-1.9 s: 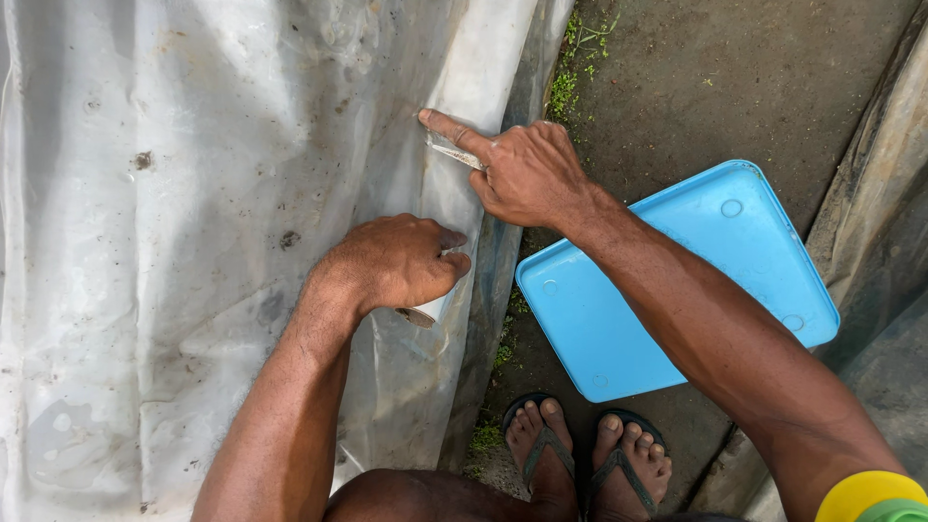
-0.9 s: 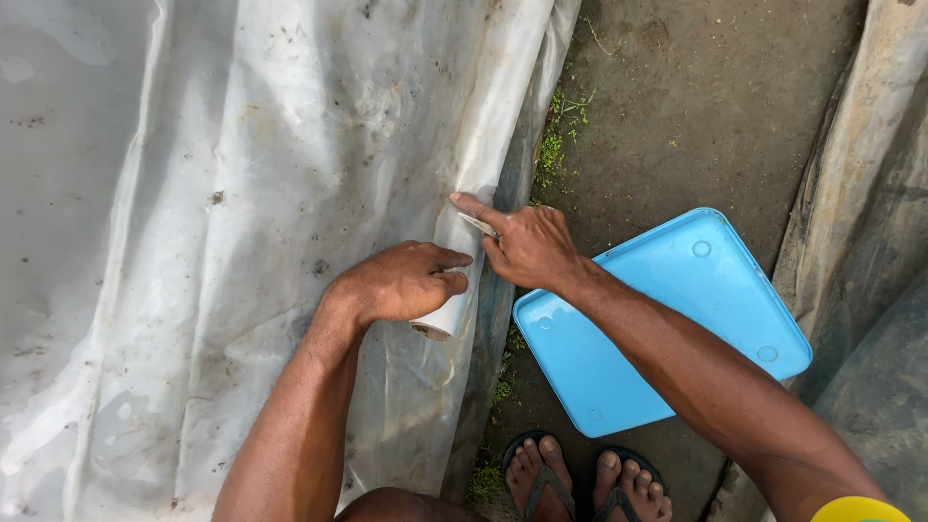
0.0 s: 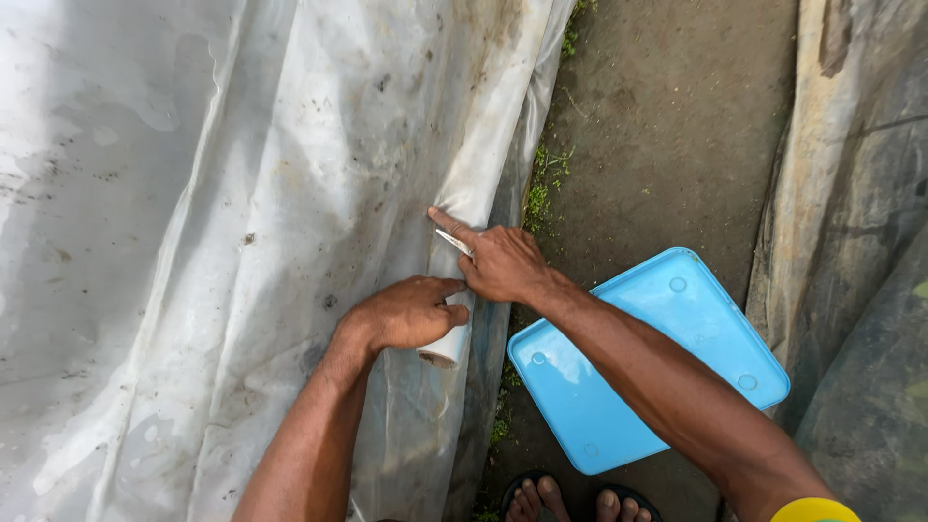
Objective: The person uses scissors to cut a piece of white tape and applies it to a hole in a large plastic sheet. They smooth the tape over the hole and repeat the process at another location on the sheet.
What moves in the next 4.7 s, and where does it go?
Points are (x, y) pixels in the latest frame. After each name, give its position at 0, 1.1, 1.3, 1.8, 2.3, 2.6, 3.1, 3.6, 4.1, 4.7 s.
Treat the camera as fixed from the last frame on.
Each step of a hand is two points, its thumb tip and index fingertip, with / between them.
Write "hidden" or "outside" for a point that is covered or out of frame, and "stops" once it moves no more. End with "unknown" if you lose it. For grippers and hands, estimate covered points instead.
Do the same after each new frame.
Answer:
roll of white tape: (445, 342) (466, 345) (468, 357) (428, 244) (529, 324) (533, 287) (466, 415) outside hidden hidden
pink-handled scissors: (465, 249) (719, 298) (727, 295) (918, 248) (909, 460) (904, 504) hidden hidden hidden hidden
blue plastic tray: (648, 361) (646, 425) (653, 430) outside (742, 319) (766, 343) (844, 402) hidden hidden hidden
left hand: (463, 314)/(456, 286) (492, 320)/(507, 305) (493, 333)/(508, 314) (392, 175)/(425, 202) (485, 325)/(471, 278) (520, 306)/(476, 266) (456, 436)/(404, 402) unknown
right hand: (465, 256)/(434, 202) (694, 295)/(730, 305) (685, 298)/(732, 291) (823, 331)/(907, 262) (799, 452)/(906, 437) (812, 476)/(898, 464) outside unknown

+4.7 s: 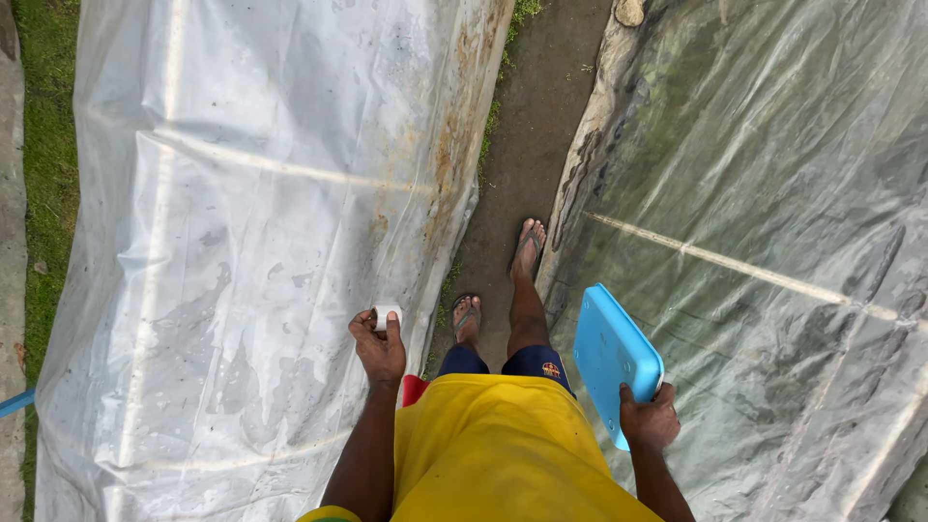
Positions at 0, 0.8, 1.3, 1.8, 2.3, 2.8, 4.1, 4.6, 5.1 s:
roll of white tape: (387, 316) (417, 266) (443, 189) (451, 214) (461, 221) (469, 202) (525, 155) hidden hidden
pink-handled scissors: hidden hidden hidden (558, 200) (548, 229) (578, 186) (581, 186) (576, 195) (566, 188)
blue plastic tray: (616, 362) (656, 206) (572, 127) (491, 158) (494, 186) (522, 168) (552, 145) (535, 141) (509, 148)
left hand: (391, 313)/(370, 310) (414, 270)/(395, 270) (445, 216)/(430, 215) (459, 235)/(448, 233) (472, 246)/(462, 236) (466, 224)/(459, 205) (515, 169)/(522, 161) (524, 168)/(534, 157) (466, 210)/(465, 209)
right hand: (620, 386)/(652, 392) (650, 276)/(680, 281) (602, 213)/(627, 211) (536, 203)/(550, 198) (550, 216)/(552, 206) (591, 174)/(580, 178) (595, 179)/(583, 180) (584, 182)/(577, 184) (562, 162)/(565, 160)

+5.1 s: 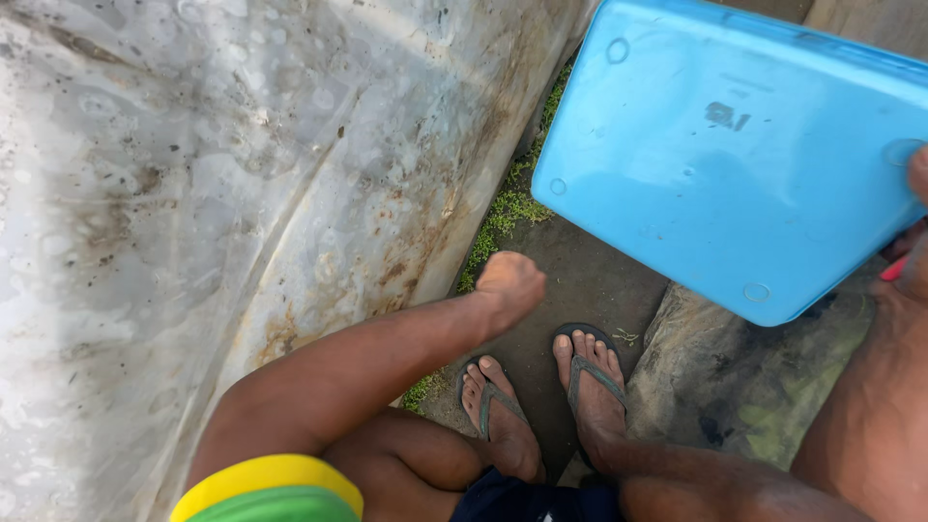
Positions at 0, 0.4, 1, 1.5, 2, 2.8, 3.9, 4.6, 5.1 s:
pink-handled scissors: (896, 268) (835, 201) (678, 185) (559, 234) (548, 228) (452, 176) (460, 202) stops
blue plastic tray: (732, 152) (636, 237) (532, 240) (419, 193) (367, 267) stops
left hand: (512, 299)/(510, 296) (473, 284)/(467, 281) (483, 319)/(483, 304) (516, 305)/(510, 295) (493, 296)/(493, 282) (479, 320)/(467, 305) (435, 319)/(415, 315) (441, 309)/(436, 308) (440, 320)/(439, 320)
right hand: (885, 167)/(886, 153) (776, 167)/(788, 175) (640, 155)/(640, 162) (564, 185)/(533, 188) (528, 204)/(531, 205) (417, 212)/(449, 198) (416, 204)/(439, 201) (413, 254)/(437, 225) (422, 231)/(453, 220)

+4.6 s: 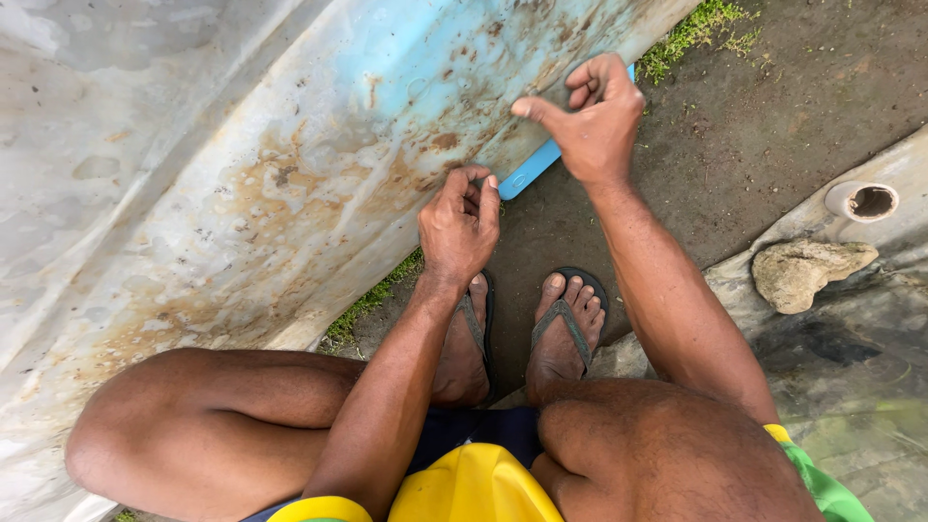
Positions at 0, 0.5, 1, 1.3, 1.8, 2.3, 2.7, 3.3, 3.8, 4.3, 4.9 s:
roll of white tape: (864, 202) (864, 202) (864, 202) (864, 202) (864, 202) (864, 202) (737, 231) (592, 178) (583, 178) (605, 192) (618, 205)
pink-handled scissors: (610, 94) (610, 95) hidden hidden hidden hidden (710, 266) (604, 243) (588, 198) (572, 205) (556, 206)
left hand: (492, 180)/(485, 172) (481, 188)/(475, 185) (509, 204)/(498, 210) (527, 210)/(510, 219) (530, 241)/(529, 222) (529, 245)/(526, 229) (535, 239)/(542, 213) (506, 226)/(502, 206) (495, 213)/(490, 196) (496, 236)/(496, 206) (512, 244)/(501, 221)
right hand: (518, 96)/(570, 91) (544, 79)/(583, 101) (560, 144)/(581, 156) (638, 191)/(639, 178) (699, 281)/(776, 272) (700, 282)/(723, 281) (696, 261)/(705, 254) (561, 205)/(564, 184) (551, 186)/(538, 167) (522, 203)/(523, 199) (515, 201)/(510, 208)

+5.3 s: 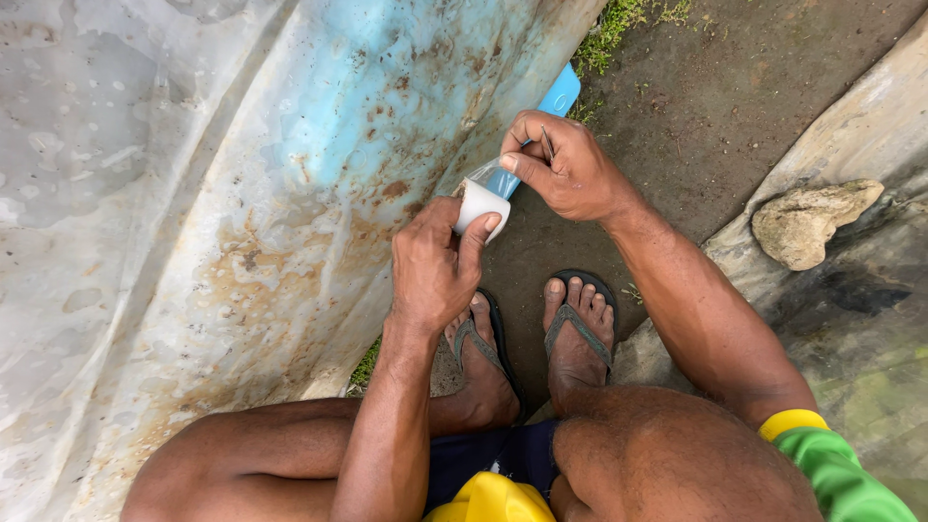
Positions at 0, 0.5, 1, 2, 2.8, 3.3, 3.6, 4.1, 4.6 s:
roll of white tape: (481, 210) (455, 212) (445, 207) (452, 216) (432, 218) (434, 220) (432, 221) (438, 226) (429, 224)
pink-handled scissors: (551, 151) (563, 143) (564, 136) (566, 123) hidden hidden hidden hidden hidden
left hand: (496, 217)/(471, 213) (478, 207)/(447, 206) (481, 211)/(453, 190) (492, 228)/(475, 205) (491, 213)/(468, 201) (492, 213)/(469, 200) (492, 214)/(466, 201) (487, 219)/(464, 205) (481, 215)/(459, 201)
right hand: (507, 159)/(515, 161) (512, 149)/(523, 150) (472, 161)/(512, 132) (503, 153)/(539, 144) (484, 163)/(526, 133) (483, 164)/(525, 138) (481, 164)/(522, 138) (476, 164)/(518, 134) (482, 136)/(526, 101)

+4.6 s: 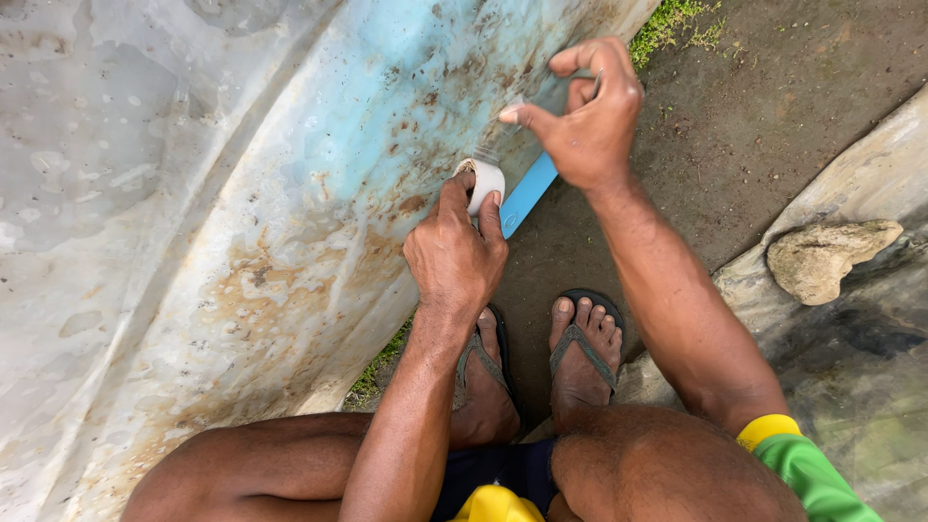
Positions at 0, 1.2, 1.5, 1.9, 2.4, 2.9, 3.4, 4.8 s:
roll of white tape: (480, 184) (475, 180) (474, 179) (469, 176) (471, 172) (468, 169) (474, 165) (474, 183)
pink-handled scissors: hidden hidden hidden hidden (592, 72) (599, 55) (577, 134) (598, 149)
left hand: (492, 194)/(470, 176) (482, 191)/(461, 174) (481, 192)/(459, 172) (476, 190)/(454, 170) (477, 188)/(456, 167) (476, 186)/(454, 167) (482, 180)/(462, 158) (485, 201)/(465, 179)
right hand: (501, 111)/(553, 79) (497, 80)/(561, 50) (495, 107)/(557, 55) (516, 80)/(561, 53) (510, 88)/(568, 38) (515, 80)/(564, 41) (571, 144)/(588, 130) (572, 173)/(557, 134)

